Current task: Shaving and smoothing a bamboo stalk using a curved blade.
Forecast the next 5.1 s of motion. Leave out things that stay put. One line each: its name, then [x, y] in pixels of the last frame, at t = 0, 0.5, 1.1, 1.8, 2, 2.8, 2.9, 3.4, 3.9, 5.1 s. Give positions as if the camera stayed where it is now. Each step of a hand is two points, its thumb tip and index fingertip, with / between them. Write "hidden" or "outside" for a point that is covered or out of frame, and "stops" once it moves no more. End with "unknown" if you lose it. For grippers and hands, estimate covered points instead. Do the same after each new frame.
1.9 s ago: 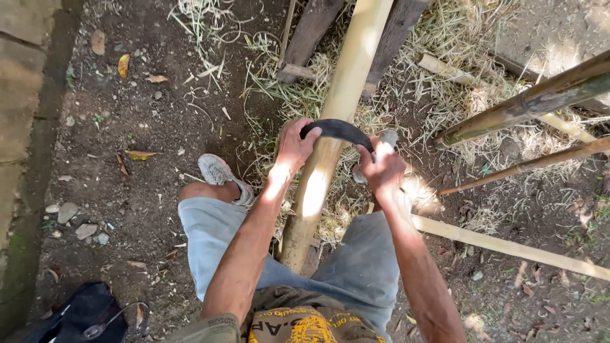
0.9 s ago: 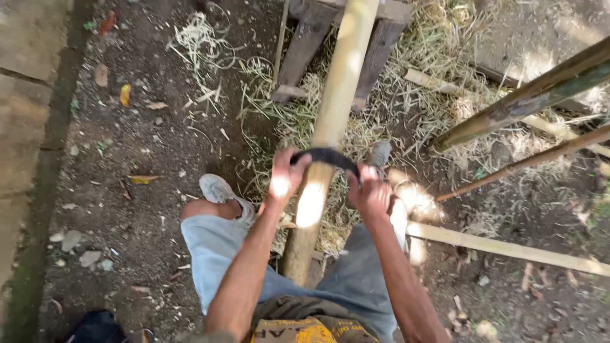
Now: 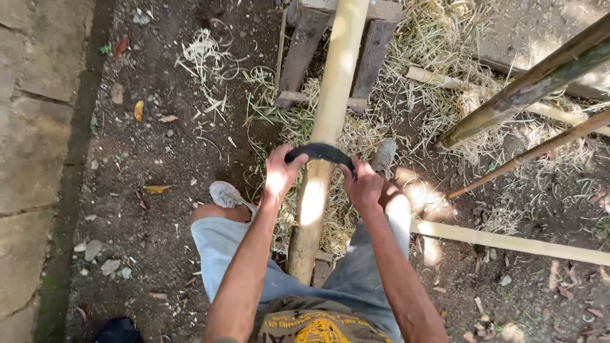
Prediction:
curved dark blade: [322, 152] [328, 130] [329, 160] [330, 127] [327, 159] [334, 141] [333, 140] [333, 144] [332, 140] [319, 162]
left hand: [303, 151]/[295, 156] [309, 137]/[298, 140] [311, 159]/[298, 160] [311, 138]/[299, 132] [310, 158]/[297, 159] [319, 144]/[312, 139] [317, 144]/[308, 135] [311, 143]/[309, 145] [310, 143]/[308, 144] [297, 168]/[298, 169]
right hand: [343, 160]/[351, 155] [348, 145]/[356, 154] [348, 170]/[357, 173] [351, 139]/[354, 150] [345, 172]/[353, 173] [346, 151]/[353, 146] [345, 151]/[352, 152] [343, 150]/[353, 153] [339, 153]/[357, 159] [329, 170]/[345, 173]

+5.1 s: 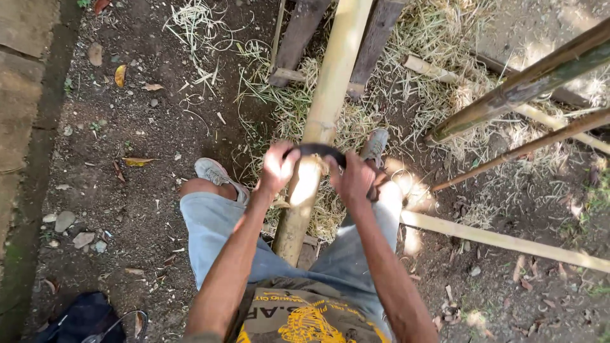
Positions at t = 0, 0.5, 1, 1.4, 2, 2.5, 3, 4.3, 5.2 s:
curved dark blade: [320, 150] [319, 153] [315, 154] [300, 201] [317, 156] [313, 178] [322, 140] [317, 198] [326, 196]
left hand: [297, 154]/[297, 156] [295, 156]/[293, 158] [295, 158]/[291, 157] [277, 200]/[276, 198] [293, 160]/[293, 160] [288, 182]/[290, 184] [298, 146]/[296, 150] [295, 203]/[291, 201] [304, 202]/[300, 199]
right hand: [330, 159]/[345, 164] [329, 160]/[343, 162] [326, 163]/[340, 165] [313, 203]/[328, 200] [330, 160]/[342, 166] [323, 183]/[337, 183] [336, 152]/[346, 145] [333, 207]/[342, 198] [339, 206]/[347, 199]

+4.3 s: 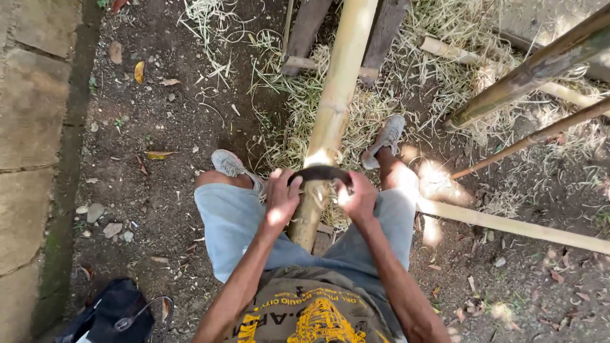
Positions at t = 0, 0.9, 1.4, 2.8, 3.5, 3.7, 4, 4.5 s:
curved dark blade: [321, 172] [330, 171] [340, 120] [367, 105] [355, 103] [377, 100] [352, 85] [349, 78]
left hand: [299, 178]/[295, 176] [308, 176]/[304, 174] [315, 126]/[312, 126] [339, 178]/[314, 155] [324, 173]/[320, 151] [327, 165]/[321, 145] [316, 100]/[304, 78] [329, 77]/[318, 73]
right hand: [337, 181]/[347, 172] [344, 181]/[352, 174] [353, 131]/[362, 129] [367, 138]/[361, 149] [362, 132]/[357, 145] [376, 132]/[370, 147] [371, 105]/[372, 121] [366, 96]/[375, 97]

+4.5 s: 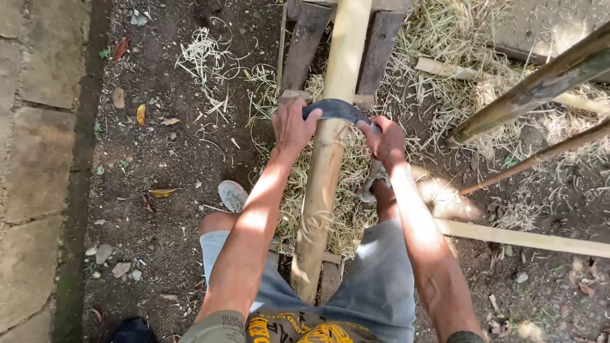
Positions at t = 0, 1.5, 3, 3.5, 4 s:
curved dark blade: [338, 110] [336, 129] [337, 159] [340, 181] [340, 162]
left hand: [318, 111]/[307, 109] [317, 130]/[308, 136] [312, 167]/[306, 164] [315, 194]/[309, 192] [312, 168]/[306, 168]
right hand: [358, 125]/[367, 124] [356, 141]/[365, 154] [357, 165]/[365, 171] [355, 192]/[361, 194] [361, 171]/[370, 180]

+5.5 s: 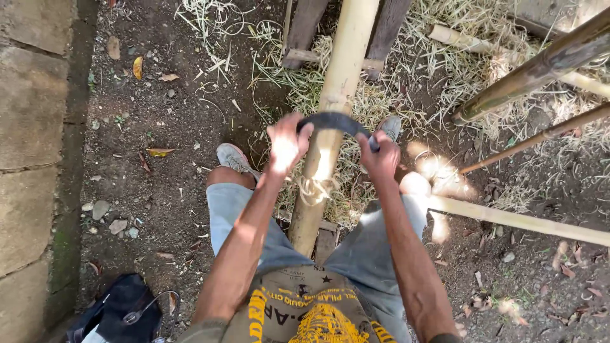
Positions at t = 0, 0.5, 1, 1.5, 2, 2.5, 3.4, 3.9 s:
curved dark blade: [337, 121] [336, 89] [333, 104] [327, 176] [333, 93] [333, 94] [327, 110] [325, 162]
left hand: [306, 122]/[301, 122] [308, 95]/[303, 97] [305, 111]/[299, 109] [298, 177]/[294, 178] [304, 99]/[299, 100] [304, 100]/[299, 104] [300, 112]/[292, 111] [296, 166]/[290, 168]
right hand: [357, 134]/[371, 146] [357, 108]/[368, 125] [356, 121]/[368, 132] [346, 188]/[356, 187] [357, 109]/[368, 121] [359, 108]/[366, 123] [350, 124]/[365, 128] [345, 175]/[356, 183]

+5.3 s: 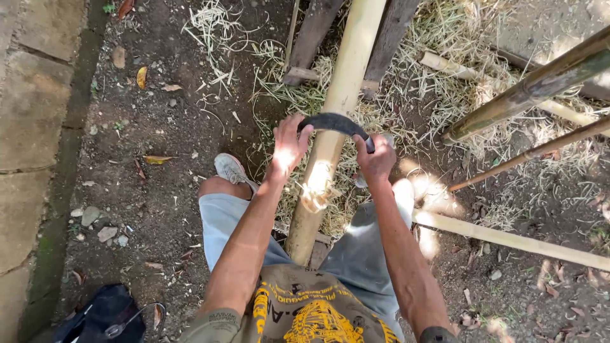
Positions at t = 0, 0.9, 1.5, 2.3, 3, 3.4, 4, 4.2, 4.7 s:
curved dark blade: [335, 122] [320, 175] [317, 159] [339, 93] [337, 104] [337, 124] [338, 85] [334, 99] [325, 127]
thick pale bamboo pole: [334, 131] [339, 104] stops
left hand: [307, 125]/[304, 121] [349, 139]/[321, 112] [337, 142]/[329, 122] [320, 95]/[311, 97] [318, 104]/[311, 105] [312, 127]/[307, 124] [315, 90]/[307, 90] [308, 103]/[304, 105] [300, 131]/[296, 131]
right hand: [356, 136]/[370, 138] [332, 179]/[341, 175] [334, 173]/[341, 168] [358, 102]/[365, 109] [362, 117]/[367, 132] [356, 139]/[365, 145] [360, 97]/[369, 107] [357, 113]/[365, 123] [347, 140]/[359, 142]

